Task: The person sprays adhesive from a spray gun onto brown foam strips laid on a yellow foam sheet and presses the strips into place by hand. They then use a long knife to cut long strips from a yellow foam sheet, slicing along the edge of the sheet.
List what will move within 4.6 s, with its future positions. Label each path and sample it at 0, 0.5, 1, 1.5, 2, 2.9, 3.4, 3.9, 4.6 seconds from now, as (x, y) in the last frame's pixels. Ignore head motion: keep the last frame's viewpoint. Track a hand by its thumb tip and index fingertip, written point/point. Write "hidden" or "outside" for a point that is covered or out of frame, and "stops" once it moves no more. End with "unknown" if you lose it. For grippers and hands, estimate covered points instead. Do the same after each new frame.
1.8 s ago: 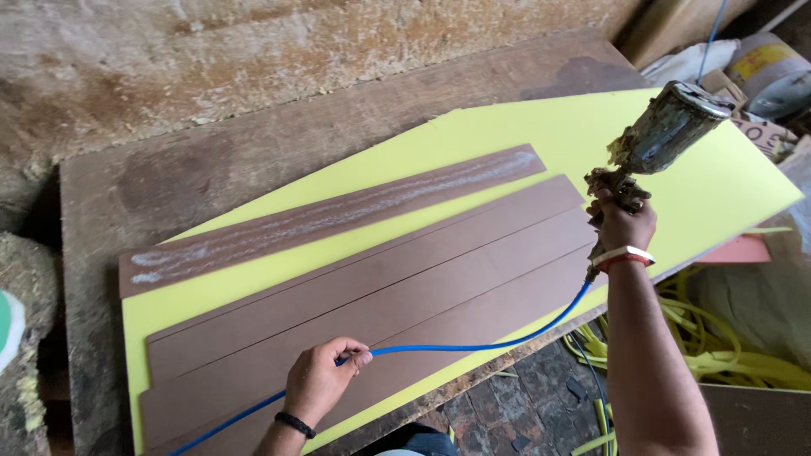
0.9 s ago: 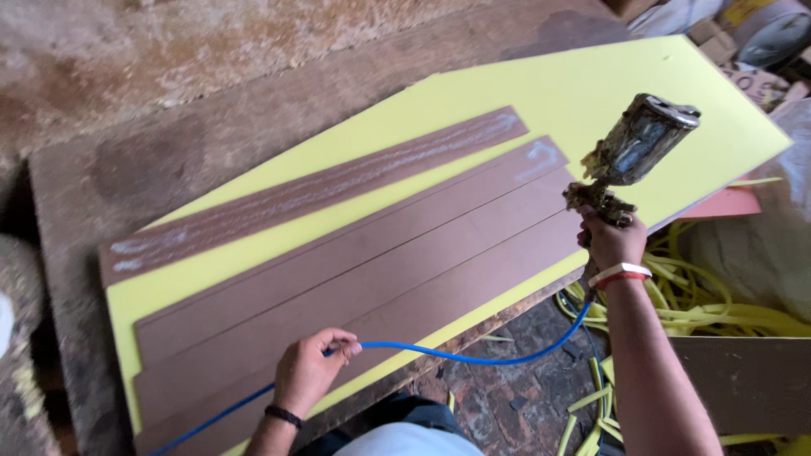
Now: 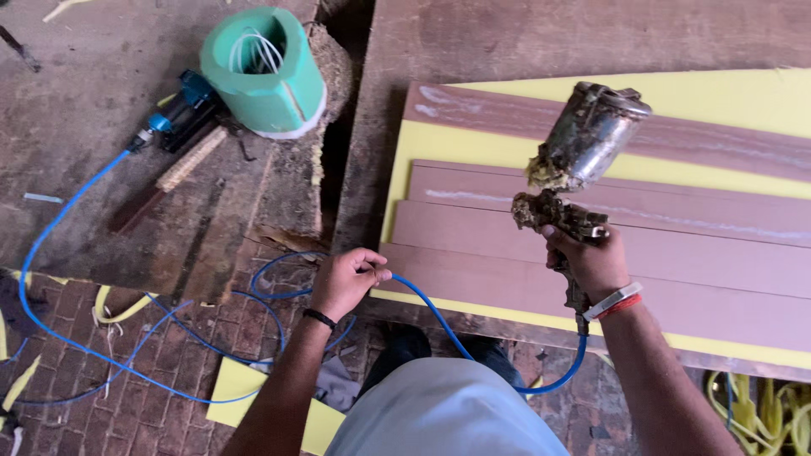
metal spray gun: (568, 180) (633, 218) outside outside (767, 214) (523, 210) (792, 286) outside outside
blue spray gun air hose: (416, 290) (423, 298) (559, 322) (664, 346) (547, 318) (395, 305) (528, 340) (692, 371) (653, 367)
left hand: (388, 273)/(381, 263) (396, 273)/(394, 262) (527, 297)/(518, 287) (628, 325)/(616, 309) (523, 295)/(509, 277) (374, 284)/(367, 265) (506, 311)/(497, 293) (658, 341)/(643, 321) (631, 337)/(612, 315)
right hand: (537, 229)/(541, 227) (589, 257)/(597, 246) outside outside (731, 261)/(731, 255) (504, 253)/(508, 243) (741, 319)/(748, 308) outside outside

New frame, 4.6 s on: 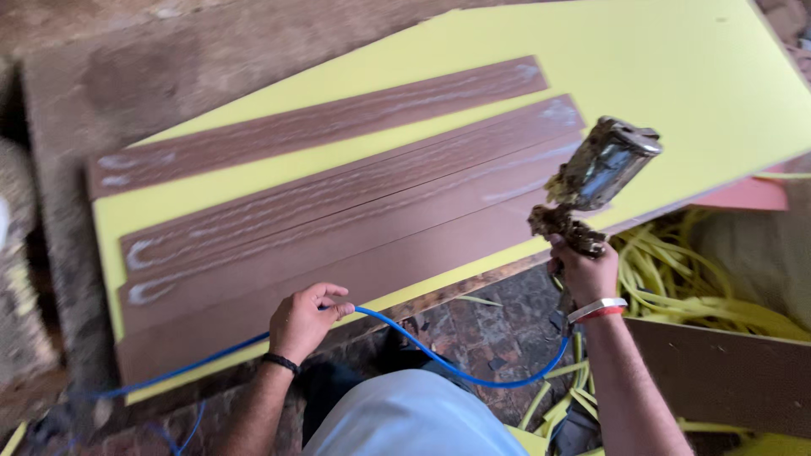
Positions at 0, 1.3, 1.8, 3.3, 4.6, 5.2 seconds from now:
metal spray gun: (585, 199) (463, 215) (684, 178) (352, 282) (463, 276) (653, 256)
blue spray gun air hose: (387, 320) (276, 371) (410, 339) (258, 406) (292, 393) (388, 360)
left hand: (354, 307)/(341, 293) (239, 365)/(234, 347) (372, 339)/(365, 326) (213, 400)/(204, 378) (261, 381)/(254, 358) (350, 351)/(343, 331)
right hand: (555, 237)/(557, 241) (447, 250)/(456, 246) (634, 209)/(644, 208) (358, 321)/(365, 308) (444, 305)/(451, 297) (604, 279)/(616, 279)

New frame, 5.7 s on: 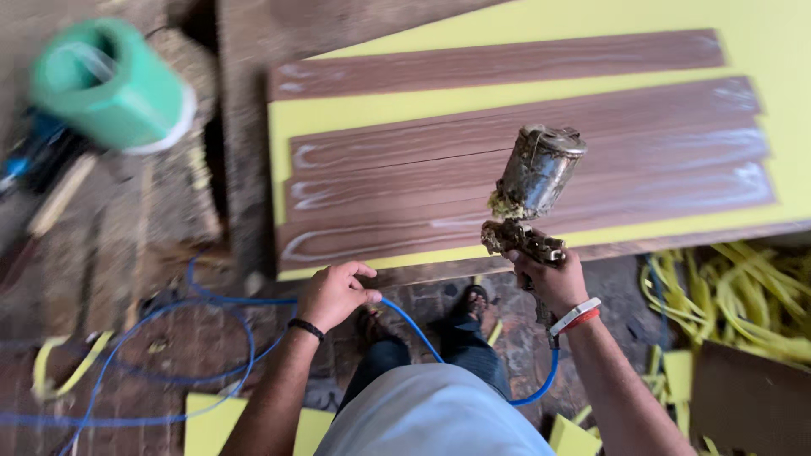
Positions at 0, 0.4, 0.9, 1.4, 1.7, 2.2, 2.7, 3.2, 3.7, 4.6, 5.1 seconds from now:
metal spray gun: (526, 213) (361, 200) (326, 189) (312, 151) (231, 159) (205, 149) (218, 154) (210, 154) stops
blue spray gun air hose: (403, 314) (298, 332) (279, 337) (110, 428) (102, 435) (228, 294) (234, 291) (216, 318) stops
brown foam strip: (539, 215) (539, 215) (539, 215) (539, 215) (539, 215) (539, 215) (539, 215) (539, 215) (508, 211) (485, 214) (500, 194)
left hand: (380, 296)/(374, 275) (265, 320)/(256, 302) (247, 334)/(243, 315) (305, 286)/(303, 243) (264, 230)/(245, 213) (218, 212)/(210, 194) (236, 207)/(230, 201) (285, 256)/(287, 246) (279, 264)/(285, 245) (234, 232)/(227, 227) (245, 246)/(230, 255)
right hand: (511, 255)/(515, 244) (362, 244)/(369, 242) (327, 232)/(331, 221) (300, 194)/(311, 190) (238, 238)/(249, 196) (358, 268)/(364, 255) (396, 272)/(404, 258) (442, 284)/(451, 273) (470, 275)/(479, 262) (524, 247)/(566, 235) (521, 213)/(546, 155)

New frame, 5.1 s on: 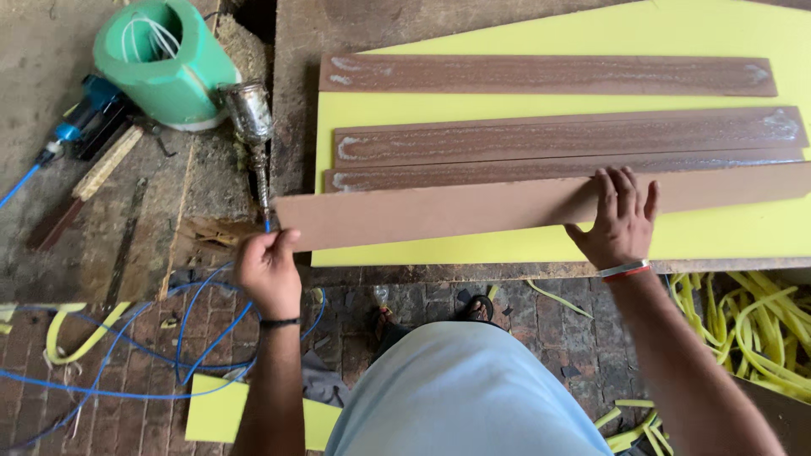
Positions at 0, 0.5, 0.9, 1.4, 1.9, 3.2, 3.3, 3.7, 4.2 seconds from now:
brown foam strip: (558, 203) (539, 233) (530, 231) (544, 234) (566, 237) (580, 243) (578, 243) (549, 238) (549, 238)
left hand: (297, 231)/(280, 239) (316, 243)/(308, 238) (318, 246)/(307, 231) (318, 250)/(308, 225) (317, 253)/(306, 231) (625, 270)/(644, 219) (625, 273)/(644, 219) (632, 266)/(633, 218) (426, 227)/(384, 212)
right hand: (568, 224)/(604, 169) (540, 261)/(533, 202) (535, 261)/(526, 205) (532, 263)/(523, 205) (528, 268)/(521, 211) (779, 266)/(783, 238) (771, 266)/(774, 233) (736, 267)/(732, 223) (562, 245)/(555, 219)

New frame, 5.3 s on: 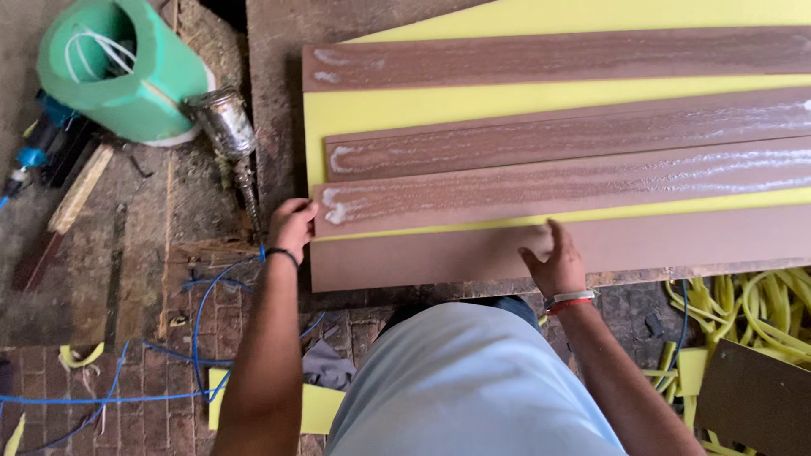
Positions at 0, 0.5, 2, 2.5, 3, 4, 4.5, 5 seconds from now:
brown foam strip: (589, 182) (580, 175) (537, 190) (560, 194) (588, 201) (555, 209) (555, 196) (555, 196)
left hand: (316, 200)/(312, 199) (294, 196)/(301, 197) (311, 207)/(303, 203) (327, 220)/(306, 215) (332, 205)/(322, 184) (618, 226)/(616, 202) (583, 213)/(574, 182) (492, 195)/(469, 177)
right hand: (520, 251)/(548, 220) (555, 216)/(614, 170) (536, 222)/(533, 160) (539, 227)/(534, 167) (529, 232)/(523, 176) outside/(788, 197) (686, 211)/(661, 201) (531, 210)/(510, 178)

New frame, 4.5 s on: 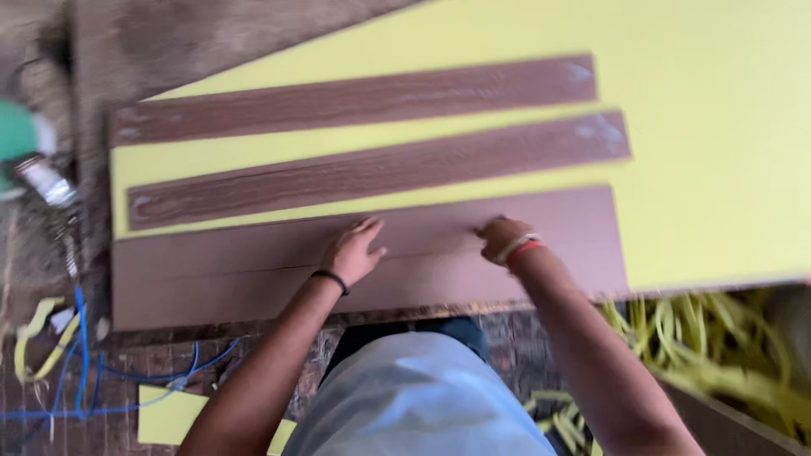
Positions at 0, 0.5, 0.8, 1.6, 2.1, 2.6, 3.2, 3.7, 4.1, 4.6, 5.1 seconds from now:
brown foam strip: (380, 171) (380, 171) (380, 171) (383, 176) (348, 176) (394, 166) (376, 150) (377, 184) (378, 190) (390, 194) (405, 200)
left hand: (384, 251)/(380, 220) (289, 236)/(280, 218) (176, 237)/(154, 223) (151, 210)/(158, 196) (97, 195)/(68, 169) (17, 206)/(13, 203) (92, 196)/(89, 200) (132, 214)/(129, 214) (138, 219)/(134, 217) (146, 224)/(131, 210) (208, 218)/(194, 186)
right hand: (483, 248)/(472, 235) (318, 252)/(307, 219) (334, 271)/(322, 235) (306, 284)/(333, 249) (310, 254)/(351, 217) (369, 187)/(397, 155) (352, 177)/(336, 110) (352, 212)/(339, 155) (346, 218)/(336, 160) (344, 219)/(338, 164) (328, 225)/(337, 171)

